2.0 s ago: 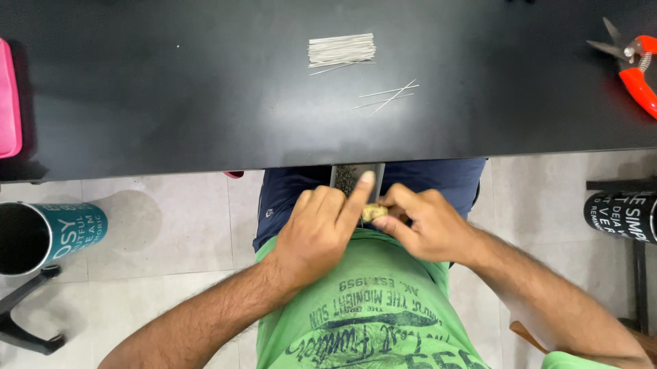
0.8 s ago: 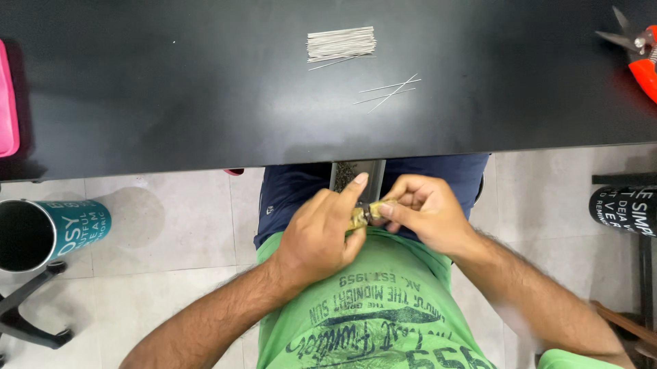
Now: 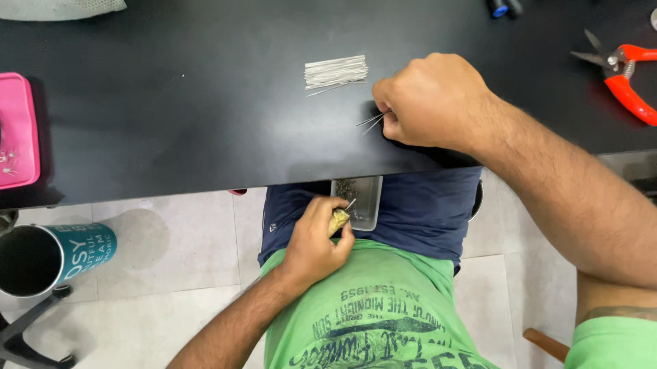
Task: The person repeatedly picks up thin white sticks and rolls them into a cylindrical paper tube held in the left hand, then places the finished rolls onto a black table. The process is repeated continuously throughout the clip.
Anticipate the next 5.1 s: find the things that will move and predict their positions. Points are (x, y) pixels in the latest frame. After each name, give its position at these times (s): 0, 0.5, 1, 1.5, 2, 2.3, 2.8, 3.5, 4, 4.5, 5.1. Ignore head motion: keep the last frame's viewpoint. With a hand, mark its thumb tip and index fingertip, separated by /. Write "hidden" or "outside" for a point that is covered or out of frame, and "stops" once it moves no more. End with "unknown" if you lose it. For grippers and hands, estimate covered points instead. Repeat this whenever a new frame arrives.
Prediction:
yellow-handled winding tool with metal pin: (338, 219) (336, 232) (344, 257) (333, 238) (342, 230) (349, 236) (354, 239) hidden hidden hidden (359, 228)
short yellow cylindrical winding cap: (430, 153) (430, 117) (424, 153) (417, 192) (395, 226) (390, 235) (391, 239) (377, 226) (376, 224) (376, 222) (409, 200)
thin silver-white wire: (372, 120) (386, 124) (383, 234) (364, 208) (362, 222) (364, 225) (369, 230) hidden hidden hidden hidden
left hand: (346, 225)/(345, 203) (344, 235)/(346, 212) (357, 272)/(364, 247) (348, 247)/(354, 226) (359, 238)/(359, 219) (364, 245)/(367, 225) (362, 251)/(365, 240) (354, 228)/(364, 215) (351, 221)/(361, 210) (354, 218)/(362, 208) (371, 227)/(366, 214)
right hand: (401, 112)/(402, 115) (398, 117)/(400, 118) (402, 237)/(383, 240) (413, 208)/(391, 180) (399, 238)/(408, 220) (411, 246)/(402, 250) (391, 204)/(404, 259) (366, 258)/(371, 213) (374, 237)/(377, 209) (373, 232)/(375, 210) (410, 202)/(400, 185)

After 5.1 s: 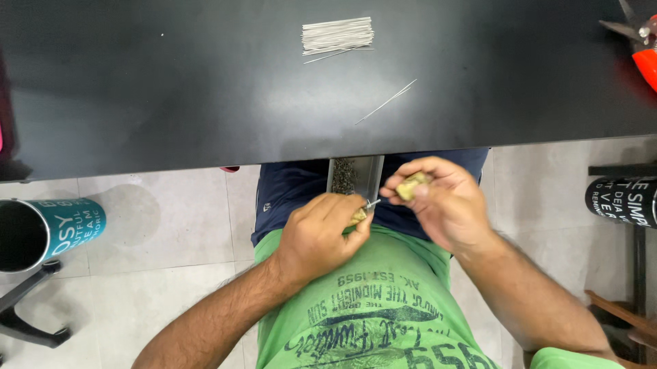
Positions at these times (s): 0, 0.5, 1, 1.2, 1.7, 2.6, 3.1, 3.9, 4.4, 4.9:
yellow-handled winding tool with metal pin: (358, 215) (337, 204) (333, 217) (333, 218) (333, 242) (329, 220) (347, 229) hidden hidden hidden
short yellow cylindrical winding cap: (412, 187) (419, 139) (426, 91) (427, 93) (418, 133) (399, 215) (378, 234) (373, 210) (371, 203) (370, 203)
thin silver-white wire: (390, 99) (385, 111) (383, 103) (388, 97) (377, 216) (359, 202) (358, 215) (358, 232) (357, 222) hidden
left hand: (371, 214)/(366, 200) (348, 209)/(343, 174) (345, 222)/(348, 189) (343, 222)/(348, 188) (343, 253)/(358, 224) (345, 226)/(350, 204) (366, 242)/(369, 219) (338, 207)/(365, 181) (337, 200)/(359, 175) (337, 199)/(361, 176)
right hand: (413, 189)/(403, 170) (410, 105)/(412, 107) (413, 102)/(404, 102) (408, 96)/(405, 95) (388, 226)/(388, 219) (398, 235)/(413, 214) (393, 242)/(388, 246) (379, 220)/(382, 201) (375, 213)/(378, 194) (373, 210)/(375, 198)

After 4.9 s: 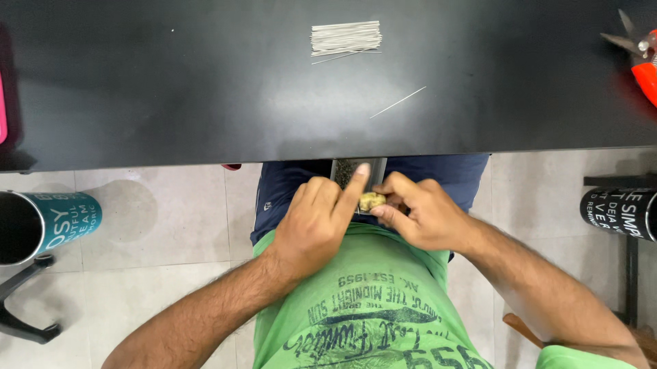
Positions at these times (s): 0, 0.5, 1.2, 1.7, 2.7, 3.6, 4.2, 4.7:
yellow-handled winding tool with metal pin: hidden hidden hidden (340, 213) (345, 236) (340, 217) (356, 226) hidden
short yellow cylindrical winding cap: (372, 201) (377, 212) (425, 188) hidden hidden (396, 212) (385, 230) (377, 218)
thin silver-white wire: (398, 101) (398, 101) (398, 101) (396, 115) (392, 212) (365, 208) hidden hidden
left hand: (341, 195)/(365, 173) (353, 205)/(374, 183) (355, 200)/(360, 187) (354, 214)/(359, 195) (358, 247)/(366, 227) (359, 223)/(359, 204) (366, 235)/(364, 211) (359, 215)/(364, 205)
right hand: (374, 209)/(376, 197) (381, 194)/(393, 231) (420, 200)/(402, 183) (419, 102)/(429, 110) (398, 220)/(393, 224) (396, 228)/(407, 207) (393, 222)/(411, 239) (387, 223)/(387, 218)

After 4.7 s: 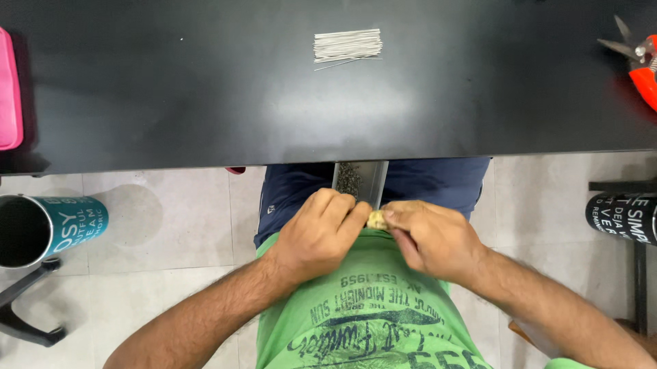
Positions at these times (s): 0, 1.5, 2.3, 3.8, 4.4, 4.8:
yellow-handled winding tool with metal pin: hidden hidden (342, 191) (340, 239) (340, 233) (340, 218)
short yellow cylindrical winding cap: (378, 219) (382, 216) (430, 148) hidden (420, 214) (411, 215)
thin silver-white wire: hidden hidden hidden (386, 223) (375, 219) (373, 186)
left hand: (360, 216)/(366, 206) (356, 205)/(382, 189) (356, 200)/(355, 170) (351, 254)/(364, 230) (351, 248)/(362, 228) (356, 225)/(360, 206)
right hand: (388, 224)/(388, 219) (385, 196)/(390, 224) (397, 157)/(396, 138) (402, 222)/(380, 232) (383, 236)/(374, 195) (410, 239)/(422, 214)

